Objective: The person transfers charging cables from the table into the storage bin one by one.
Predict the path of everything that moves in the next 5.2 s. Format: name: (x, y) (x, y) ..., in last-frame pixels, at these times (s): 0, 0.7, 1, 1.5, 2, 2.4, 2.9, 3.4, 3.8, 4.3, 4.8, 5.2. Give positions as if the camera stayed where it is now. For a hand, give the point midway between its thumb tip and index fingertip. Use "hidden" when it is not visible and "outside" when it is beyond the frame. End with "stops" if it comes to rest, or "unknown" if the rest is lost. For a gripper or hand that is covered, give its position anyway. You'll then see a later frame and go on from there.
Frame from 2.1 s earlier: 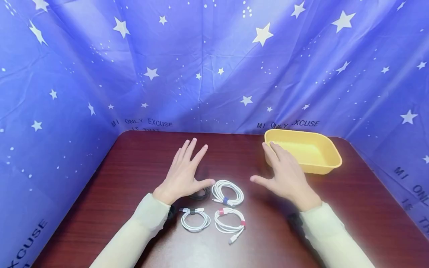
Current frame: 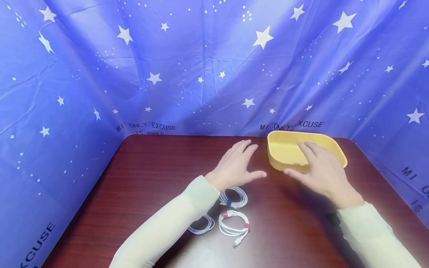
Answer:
left hand: (267, 160) (281, 162) (283, 161) (285, 159) (283, 158) (281, 156) (283, 156) stops
right hand: (299, 157) (308, 154) (312, 153) (320, 151) (326, 154) (330, 153) (335, 155) (335, 159) (339, 157) (333, 160) stops

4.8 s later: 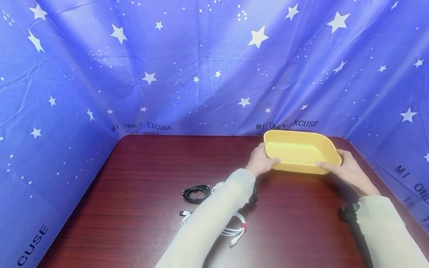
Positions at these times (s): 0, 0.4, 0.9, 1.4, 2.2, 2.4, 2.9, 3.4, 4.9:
yellow plastic storage bin: (302, 152) (302, 152) (301, 152) (299, 153) (296, 153) (296, 153) (295, 154) (293, 154) (287, 153)
left hand: (279, 152) (279, 152) (278, 152) (276, 152) (272, 152) (271, 152) (271, 153) (269, 153) (264, 154)
right hand: (331, 158) (330, 159) (330, 158) (326, 159) (325, 159) (323, 160) (323, 160) stops

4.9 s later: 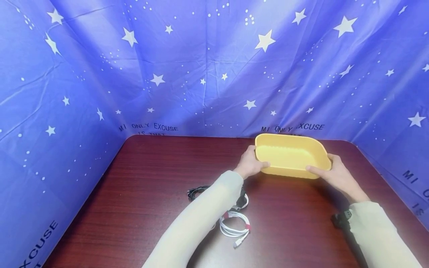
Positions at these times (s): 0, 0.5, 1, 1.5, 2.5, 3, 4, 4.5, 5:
yellow plastic storage bin: (292, 156) (290, 156) (289, 155) (288, 155) (284, 155) (283, 156) (280, 156) stops
left hand: (269, 156) (267, 156) (265, 156) (264, 156) (261, 156) (259, 156) (256, 156) stops
right hand: (326, 161) (324, 160) (322, 160) (321, 160) (318, 160) (316, 160) (313, 160) stops

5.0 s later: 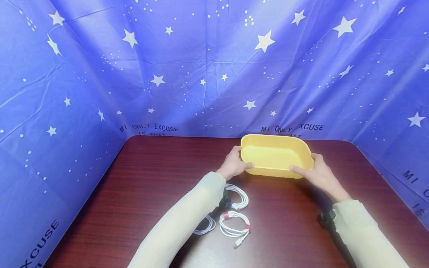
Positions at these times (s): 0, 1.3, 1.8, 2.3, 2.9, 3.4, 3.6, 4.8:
yellow plastic storage bin: (276, 156) (271, 156) (270, 156) (268, 156) (265, 156) (264, 157) (262, 157) (258, 157)
left hand: (253, 157) (248, 158) (247, 158) (244, 158) (242, 158) (241, 159) (240, 158) (235, 159)
right hand: (310, 160) (304, 160) (303, 160) (300, 160) (298, 161) (296, 161) (295, 161) (289, 162)

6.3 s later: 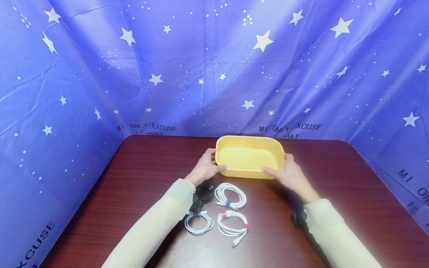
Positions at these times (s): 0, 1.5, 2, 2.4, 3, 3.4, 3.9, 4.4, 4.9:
yellow plastic storage bin: (250, 157) (243, 157) (241, 158) (240, 158) (236, 158) (234, 158) (233, 158) (230, 158) (228, 157)
left hand: (227, 160) (220, 160) (218, 160) (216, 160) (214, 161) (211, 161) (209, 161) (208, 161) (206, 161)
right hand: (281, 161) (274, 162) (271, 162) (269, 162) (266, 163) (264, 162) (261, 162) (260, 162) (257, 162)

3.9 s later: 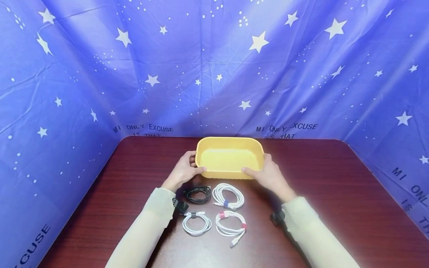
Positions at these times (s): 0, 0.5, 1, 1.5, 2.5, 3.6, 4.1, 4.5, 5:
yellow plastic storage bin: (230, 158) (228, 158) (225, 157) (223, 157) (220, 158) stops
left hand: (207, 162) (205, 162) (203, 161) (201, 162) (197, 163) stops
right hand: (259, 162) (257, 162) (255, 162) (252, 162) (249, 163) (248, 163) (250, 161) (254, 156) (250, 162)

